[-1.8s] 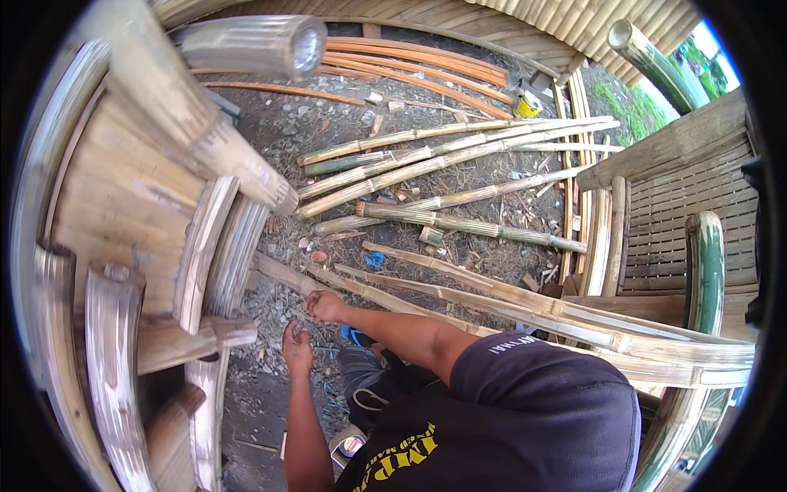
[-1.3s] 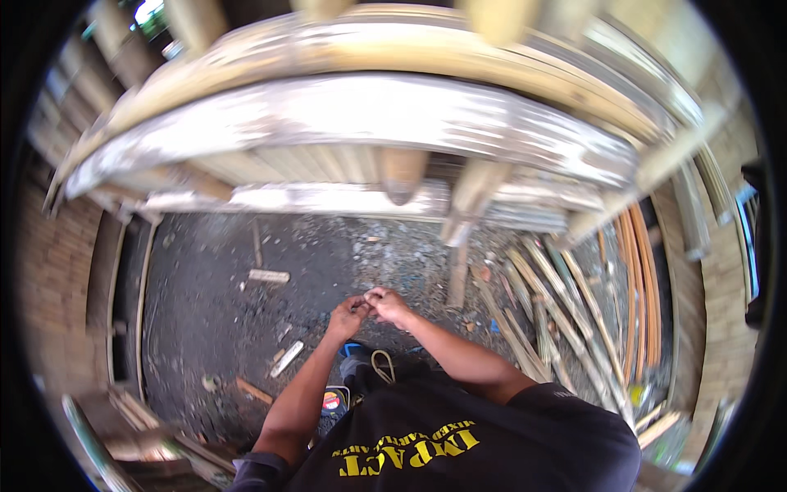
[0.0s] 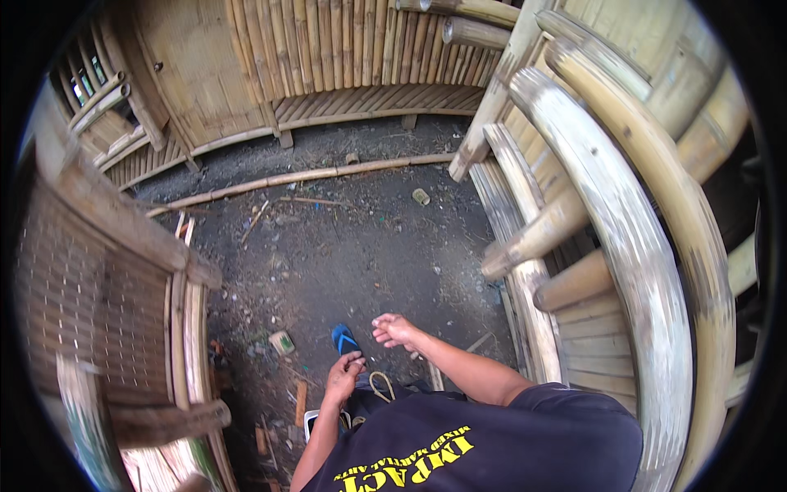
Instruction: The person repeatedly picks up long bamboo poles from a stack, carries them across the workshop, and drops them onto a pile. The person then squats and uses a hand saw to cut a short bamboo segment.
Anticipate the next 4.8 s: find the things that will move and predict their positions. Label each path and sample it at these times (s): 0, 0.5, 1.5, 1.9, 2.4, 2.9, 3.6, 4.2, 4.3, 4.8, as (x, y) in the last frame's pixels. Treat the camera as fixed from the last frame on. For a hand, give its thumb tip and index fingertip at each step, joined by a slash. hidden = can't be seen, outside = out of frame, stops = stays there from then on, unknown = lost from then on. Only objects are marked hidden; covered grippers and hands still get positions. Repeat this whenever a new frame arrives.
left hand: (360, 361)/(359, 353) (323, 210)/(324, 210) (452, 107)/(457, 112) (509, 115)/(510, 122) (556, 122)/(556, 127) (596, 122)/(595, 126) (597, 108)/(595, 110) (613, 106)/(613, 108) (617, 108)/(617, 111) (635, 120)/(637, 124)
right hand: (374, 319)/(373, 323) (352, 197)/(351, 206) (466, 89)/(465, 94) (521, 114)/(517, 117) (572, 122)/(569, 124) (607, 138)/(605, 139) (613, 108)/(610, 109) (617, 106)/(615, 106) (619, 106)/(618, 107) (638, 118)/(639, 121)

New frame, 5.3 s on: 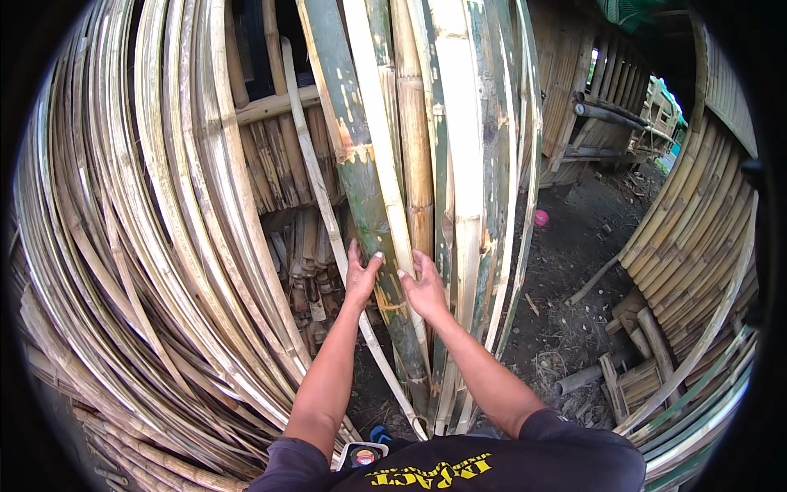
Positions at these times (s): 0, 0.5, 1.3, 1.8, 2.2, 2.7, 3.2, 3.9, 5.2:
pair of long bamboo poles, green and tan: hidden hidden (384, 153) (396, 198) (376, 194) (368, 247) (409, 246) (733, 270) (597, 310)
left hand: (381, 256)/(357, 238) (406, 251)/(385, 234) (425, 234)/(414, 219) (366, 170)/(396, 181) (356, 179)/(373, 181) (342, 262)/(348, 234) (381, 222)/(358, 194) unknown
right hand: (403, 272)/(417, 250) (380, 204)/(392, 165) (366, 204)/(370, 172) (404, 219)/(415, 214) (402, 223)/(415, 220) (382, 275)/(402, 259) (415, 239)/(426, 205) (744, 290)/(658, 203) (571, 335)/(553, 341)

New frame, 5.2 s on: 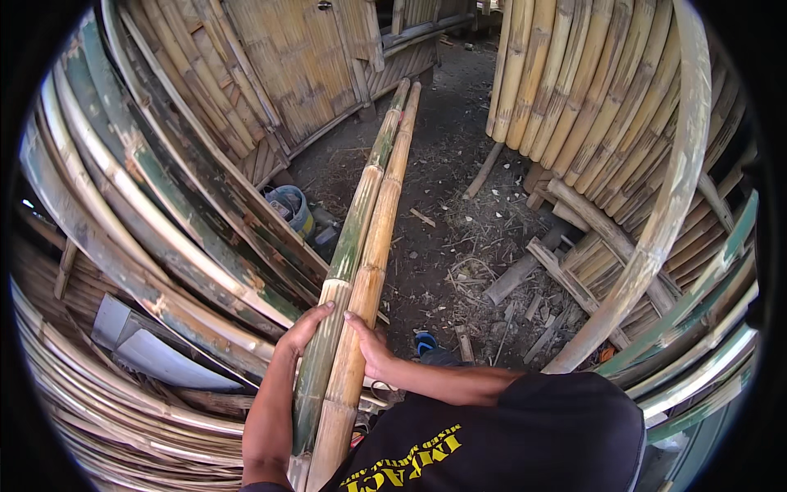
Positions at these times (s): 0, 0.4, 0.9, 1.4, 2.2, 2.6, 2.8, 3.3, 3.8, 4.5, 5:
pair of long bamboo poles, green and tan: (350, 283) (391, 147) (401, 91) (425, 54) (470, 16) (485, 11) (492, 2) outside outside outside outside
left hand: (329, 308)/(340, 313) (368, 168)/(378, 189) (385, 107)/(393, 121) (412, 65)/(415, 77) (462, 22)/(460, 27) (481, 16)/(476, 19) (489, 8)/(484, 9) outside outside outside outside
right hand: (347, 315)/(346, 317) (383, 174)/(378, 189) (397, 109)/(393, 119) (420, 66)/(415, 74) (463, 25)/(462, 30) (480, 19)/(481, 23) (488, 10)/(490, 13) outside outside outside outside

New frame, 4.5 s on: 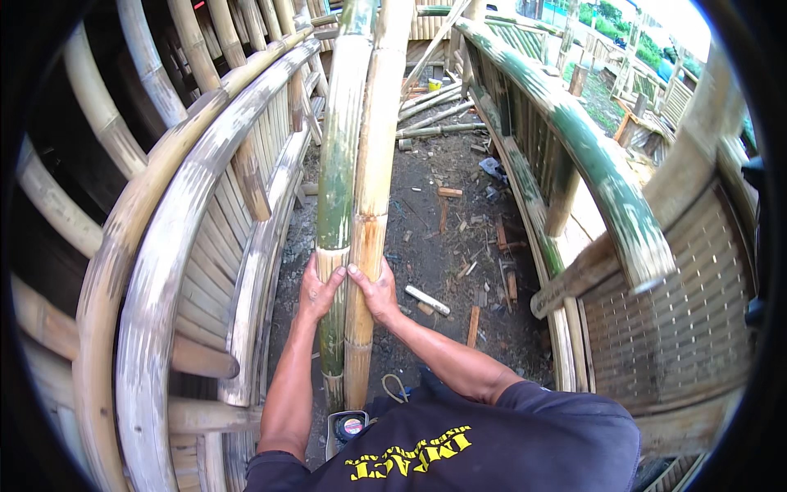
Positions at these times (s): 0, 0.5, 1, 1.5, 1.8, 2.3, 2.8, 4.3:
pair of long bamboo poles, green and tan: (352, 221) (352, 125) (360, 96) (380, 84) (392, 84) (408, 107) (416, 110) (472, 177)
left hand: (346, 268)/(330, 247) (346, 146)/(335, 144) (354, 112)/(347, 110) (372, 94)/(365, 93) (384, 92)/(379, 92) (401, 109)/(396, 109) (412, 108)/(412, 106) (400, 91)/(401, 95)
right hand: (351, 267)/(362, 254) (350, 142)/(354, 143) (356, 109)/(359, 113) (373, 89)/(377, 96) (388, 86)/(390, 92) (405, 107)/(407, 113) (422, 108)/(424, 113) (408, 74)/(408, 77)

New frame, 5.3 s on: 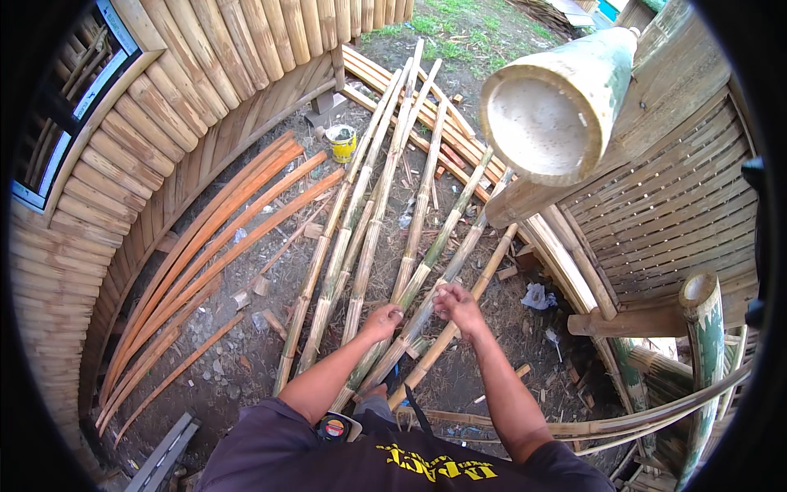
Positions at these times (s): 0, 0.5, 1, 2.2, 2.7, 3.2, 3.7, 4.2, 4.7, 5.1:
left hand: (401, 316)/(401, 309) (421, 233)/(433, 229) (531, 86)/(546, 122) (411, 94)/(411, 103) (486, 55)/(488, 63) (535, 38)/(534, 44) (571, 49)/(571, 54) (607, 66)/(607, 70) (640, 103)/(639, 107) (661, 126)/(660, 130)
right hand: (443, 287)/(438, 287) (603, 146)/(552, 83) (587, 177)/(521, 105) (444, 92)/(439, 100) (508, 52)/(504, 58) (545, 36)/(542, 40) (578, 51)/(577, 54) (606, 80)/(605, 82) (645, 114)/(643, 115) (663, 134)/(662, 138)

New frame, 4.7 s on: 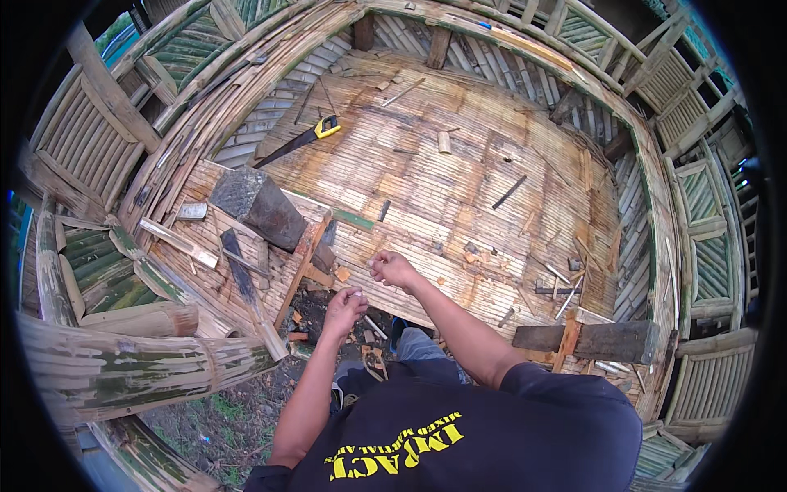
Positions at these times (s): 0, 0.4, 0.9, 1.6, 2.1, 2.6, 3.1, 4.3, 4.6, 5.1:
hand saw with yellow and black handle: (301, 140) (301, 140) (301, 140) (301, 140) (314, 138) (368, 165) (434, 309) outside outside outside
left hand: (359, 292)/(360, 287) (362, 187)/(363, 186) (370, 143)/(373, 149) (332, 135)/(337, 140) (343, 142)/(352, 148) (395, 180)/(398, 189) (458, 299)/(453, 299) outside outside outside
right hand: (368, 261)/(370, 265) (370, 176)/(372, 176) (374, 143)/(378, 146) (336, 140)/(334, 135) (348, 146)/(349, 145) (401, 161)/(383, 167) (422, 286)/(414, 287) outside outside outside

